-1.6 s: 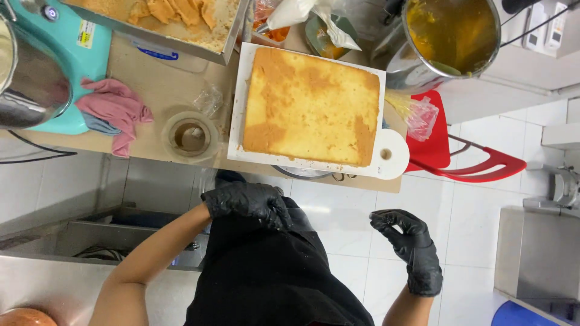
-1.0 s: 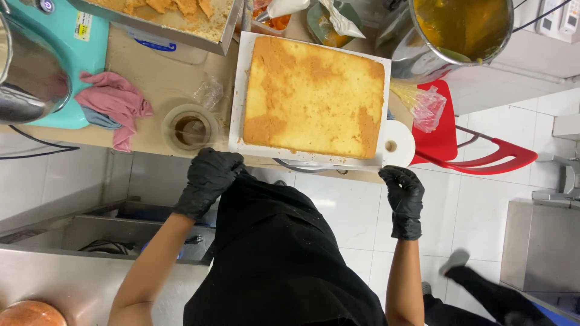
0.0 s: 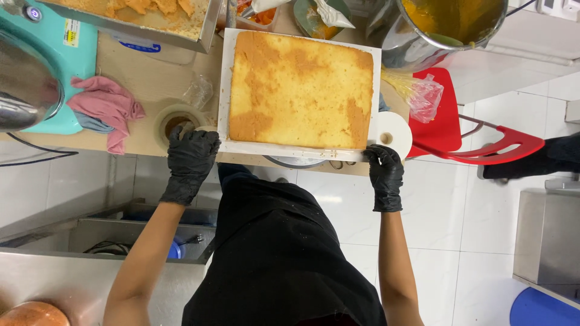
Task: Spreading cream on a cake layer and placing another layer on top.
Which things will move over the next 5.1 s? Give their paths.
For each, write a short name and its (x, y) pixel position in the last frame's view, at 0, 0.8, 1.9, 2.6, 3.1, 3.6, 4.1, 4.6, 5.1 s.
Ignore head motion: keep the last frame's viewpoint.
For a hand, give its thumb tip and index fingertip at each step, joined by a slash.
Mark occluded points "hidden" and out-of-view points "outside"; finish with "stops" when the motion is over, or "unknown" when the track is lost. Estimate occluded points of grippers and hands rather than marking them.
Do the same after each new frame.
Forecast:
rectangular sponge cake on white board: (301, 91) (301, 91) (301, 91) (301, 91) (303, 99) (298, 107) (294, 105) (288, 100) (287, 98)
clear plastic cake collar strip: (294, 151) (294, 154) (293, 153) (293, 156) (295, 157) (303, 166) (309, 175) (302, 176) (298, 171)
left hand: (216, 142)/(214, 138) (218, 141)/(214, 134) (218, 141)/(216, 133) (219, 140)/(217, 134) (221, 148)/(220, 141) (227, 172)/(229, 165) (237, 181)/(240, 170) (239, 183)/(242, 176) (228, 171)/(229, 165)
right hand: (370, 154)/(370, 148) (370, 149)/(374, 142) (357, 169)/(377, 147) (323, 165)/(320, 164) (328, 164)/(327, 165) (342, 157)/(343, 146) (338, 149)/(349, 131) (304, 184)/(304, 173) (300, 179)/(313, 153)

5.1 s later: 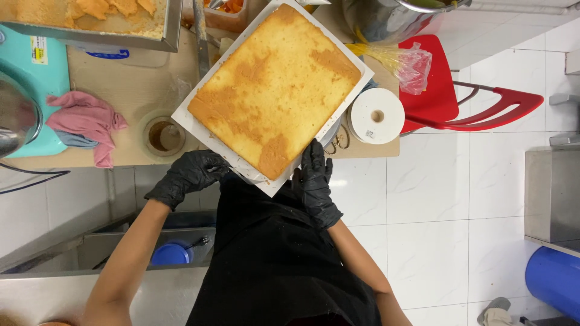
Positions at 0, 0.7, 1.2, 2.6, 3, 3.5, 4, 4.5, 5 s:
rectangular sponge cake on white board: (275, 91) (276, 95) (279, 94) (281, 96) (281, 96) (283, 101) (283, 102) (284, 102) (282, 98)
clear plastic cake collar strip: (295, 165) (296, 164) (303, 184) (283, 179) (282, 180) (287, 182) (289, 186) (291, 186) (287, 183)
left hand: (225, 173)/(225, 167) (225, 172)/(224, 167) (248, 190)/(253, 180) (217, 177)/(221, 169) (224, 189)/(224, 181) (234, 203)/(244, 191) (231, 203)/(244, 187) (237, 194)/(246, 178) (241, 184)/(250, 172)
right hand: (299, 172)/(309, 145) (330, 131)/(347, 106) (314, 170)/(323, 148) (319, 188)/(336, 162) (325, 186)/(341, 160) (345, 177)/(355, 155) (354, 173)/(360, 150) (356, 166)/(367, 147) (353, 145)/(358, 127)

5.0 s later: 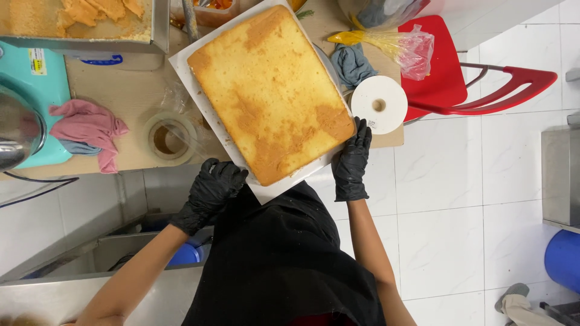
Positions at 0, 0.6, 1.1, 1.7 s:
clear plastic cake collar strip: (281, 181) (259, 177) (255, 175) (254, 173)
right hand: (349, 140)/(353, 121) (344, 127)/(356, 109) (337, 140)/(354, 119) (305, 180)/(328, 142)

